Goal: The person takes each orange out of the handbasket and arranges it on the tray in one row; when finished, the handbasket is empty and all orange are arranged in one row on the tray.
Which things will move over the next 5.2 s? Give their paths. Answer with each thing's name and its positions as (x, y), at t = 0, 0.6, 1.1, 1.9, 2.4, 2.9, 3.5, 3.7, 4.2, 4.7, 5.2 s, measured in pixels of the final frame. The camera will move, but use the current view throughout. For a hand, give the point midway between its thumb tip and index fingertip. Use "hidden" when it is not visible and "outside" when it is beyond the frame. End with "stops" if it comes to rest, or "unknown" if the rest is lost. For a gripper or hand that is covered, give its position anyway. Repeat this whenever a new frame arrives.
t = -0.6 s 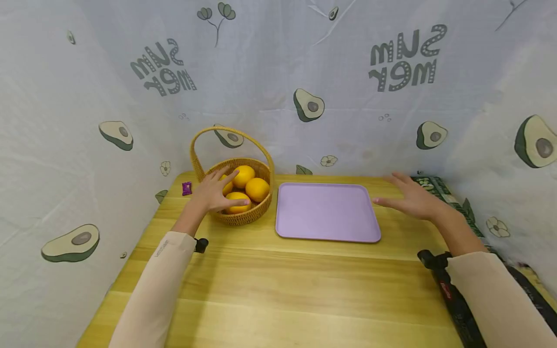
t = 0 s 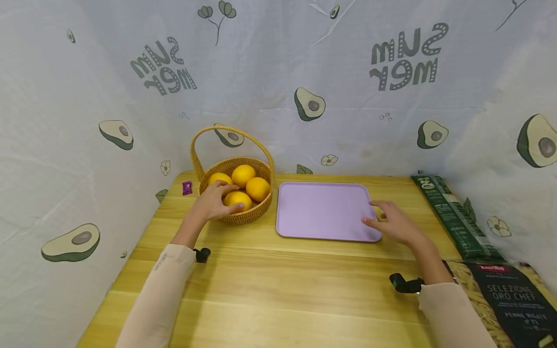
orange: (238, 202) (240, 202) (236, 198) (241, 196) (276, 204) (296, 201) stops
left hand: (250, 197) (253, 201) (249, 197) (250, 196) (287, 203) (308, 201) stops
right hand: (378, 212) (379, 230) stops

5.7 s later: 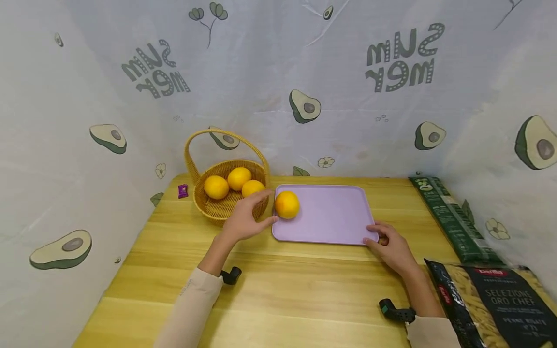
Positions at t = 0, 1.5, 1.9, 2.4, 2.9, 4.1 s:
orange: (217, 188) (220, 191) (222, 192) (224, 192) (243, 198) (310, 195)
left hand: (284, 205) (233, 191) (233, 191) (236, 190) (255, 197) (324, 194)

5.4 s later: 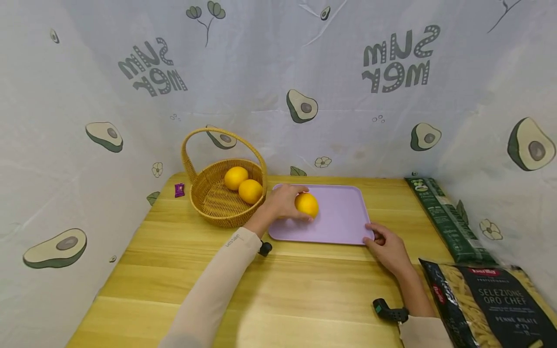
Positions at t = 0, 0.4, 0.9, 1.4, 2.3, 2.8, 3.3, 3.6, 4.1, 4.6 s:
orange: (250, 191) (250, 191) (250, 191) (250, 191) (251, 191) (250, 192) (242, 191) (239, 191) (261, 194) (306, 195)
left hand: (321, 205) (319, 205) (305, 206) (267, 191) (263, 189) (261, 192) (253, 189) (250, 189) (274, 194) (322, 193)

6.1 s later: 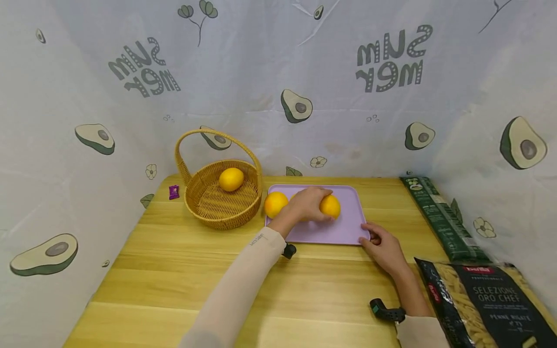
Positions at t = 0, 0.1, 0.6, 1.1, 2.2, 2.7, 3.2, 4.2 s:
orange: (231, 179) (231, 179) (231, 179) (231, 179) (231, 179) (231, 179) (232, 180) (231, 193)
left hand: (343, 205) (343, 206) (344, 206) (340, 203) (254, 188) (246, 178) (248, 181) (248, 190)

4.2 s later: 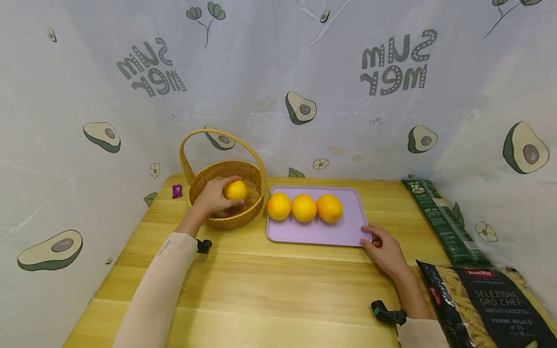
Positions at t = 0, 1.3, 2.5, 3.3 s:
orange: (235, 192) (276, 196) (363, 203) (360, 213)
left hand: (251, 190) (293, 195) (382, 206) (378, 214)

